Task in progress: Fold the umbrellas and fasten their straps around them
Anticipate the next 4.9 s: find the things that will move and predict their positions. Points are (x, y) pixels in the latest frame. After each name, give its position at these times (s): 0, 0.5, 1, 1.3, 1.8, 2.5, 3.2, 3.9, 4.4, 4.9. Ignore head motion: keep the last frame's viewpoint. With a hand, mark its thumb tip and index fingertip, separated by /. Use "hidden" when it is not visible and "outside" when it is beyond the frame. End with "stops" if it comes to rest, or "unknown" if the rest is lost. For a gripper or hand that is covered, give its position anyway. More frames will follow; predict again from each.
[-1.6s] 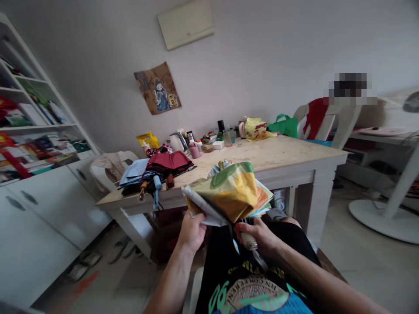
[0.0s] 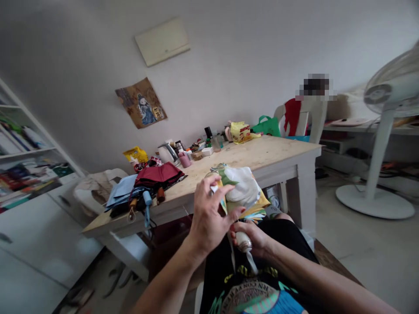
left hand: (240, 204)/(235, 187) (244, 206)/(248, 196) (231, 211)/(242, 195) (227, 202)/(233, 200) (231, 202)/(238, 201) (225, 210)/(231, 207) (225, 207)/(230, 211) (224, 203)/(218, 202) (221, 195)/(214, 172) (222, 210)/(222, 200)
right hand: (230, 229)/(233, 235) (229, 221)/(227, 216) (229, 223)/(226, 217) (232, 228)/(233, 235) (234, 232)/(233, 237) (233, 224)/(234, 230) (235, 226)/(235, 232) (235, 227)/(236, 231) (235, 232)/(236, 238) (236, 238)/(237, 243)

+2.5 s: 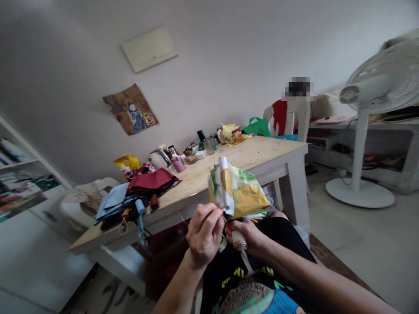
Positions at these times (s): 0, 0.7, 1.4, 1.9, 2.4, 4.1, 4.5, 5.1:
yellow, green and white patterned folding umbrella: (236, 195) (235, 197) (235, 197) (233, 200) (232, 205) (231, 208) (233, 207) (228, 217)
left hand: (217, 213)/(223, 210) (217, 210)/(223, 213) (216, 206)/(211, 205) (211, 199)/(205, 176) (213, 214)/(214, 203) (212, 238)/(206, 223) (223, 259)/(223, 247) (213, 224)/(201, 229)
right hand: (228, 226)/(229, 232) (229, 228)/(230, 234) (230, 229)/(231, 233) (230, 235)/(231, 240) (231, 240)/(233, 245) (232, 240)/(237, 248) (233, 241)/(235, 247) (238, 251)/(241, 260)

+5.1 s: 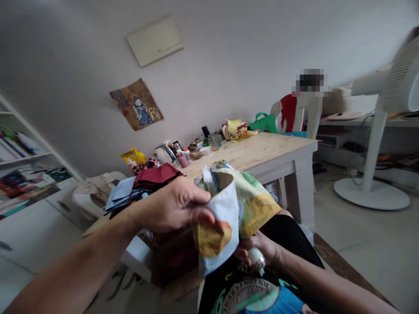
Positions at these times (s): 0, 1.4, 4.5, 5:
yellow, green and white patterned folding umbrella: (233, 213) (234, 201) (218, 210) (214, 215)
left hand: (219, 218)/(207, 223) (215, 192)/(213, 189) (205, 208)/(213, 208) (202, 219)/(205, 218)
right hand: (242, 246)/(244, 255) (232, 238)/(231, 240) (229, 197)/(225, 199) (245, 200)/(243, 206)

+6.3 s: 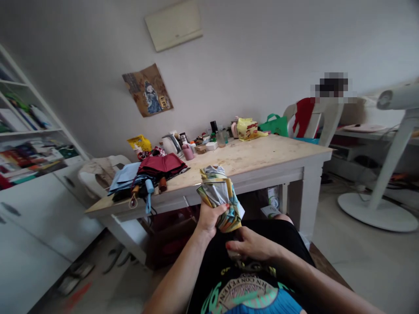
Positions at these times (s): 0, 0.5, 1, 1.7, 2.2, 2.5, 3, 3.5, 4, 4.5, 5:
yellow, green and white patterned folding umbrella: (221, 202) (233, 210) (234, 216) (222, 207) (221, 211) (228, 219) (226, 215) (219, 214) (227, 221) (226, 219) (218, 221)
left hand: (230, 204)/(221, 195) (243, 224)/(224, 193) (244, 235)/(236, 206) (222, 215)/(212, 191) (210, 221)/(221, 221) (216, 232)/(226, 231) (243, 232)/(228, 209) (229, 231)/(227, 219) (224, 239)/(237, 231) (233, 229)/(228, 213) (226, 229)/(223, 223)
right hand: (230, 246)/(231, 242) (226, 196)/(244, 170) (226, 190)/(232, 175) (240, 194)/(236, 199) (235, 204)/(226, 199) (239, 206)/(230, 197) (232, 211)/(230, 199) (239, 213)/(250, 219) (239, 217)/(232, 210) (227, 209)/(224, 201) (242, 213)/(249, 217)

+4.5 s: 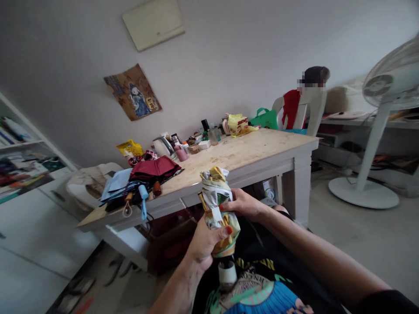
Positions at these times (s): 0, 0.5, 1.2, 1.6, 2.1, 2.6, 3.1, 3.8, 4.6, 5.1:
yellow, green and white patterned folding umbrella: (220, 218) (212, 220) (220, 223) (223, 222) (218, 222) (227, 228) (213, 218) (215, 222) (205, 180) (207, 182)
left hand: (227, 227)/(222, 211) (221, 228)/(218, 221) (206, 224)/(230, 225) (231, 226)/(230, 223) (218, 223)/(226, 226) (218, 230)/(238, 232) (226, 227)/(221, 221) (208, 229)/(227, 225) (217, 193)/(208, 182) (218, 194)/(217, 191)
right hand: (220, 208)/(218, 200) (236, 210)/(243, 213) (229, 209)/(233, 210) (230, 207)/(237, 209) (235, 208)/(243, 211) (235, 217)/(231, 213) (227, 209)/(231, 208) (223, 206)/(230, 209) (210, 172)/(215, 174) (214, 172)/(219, 174)

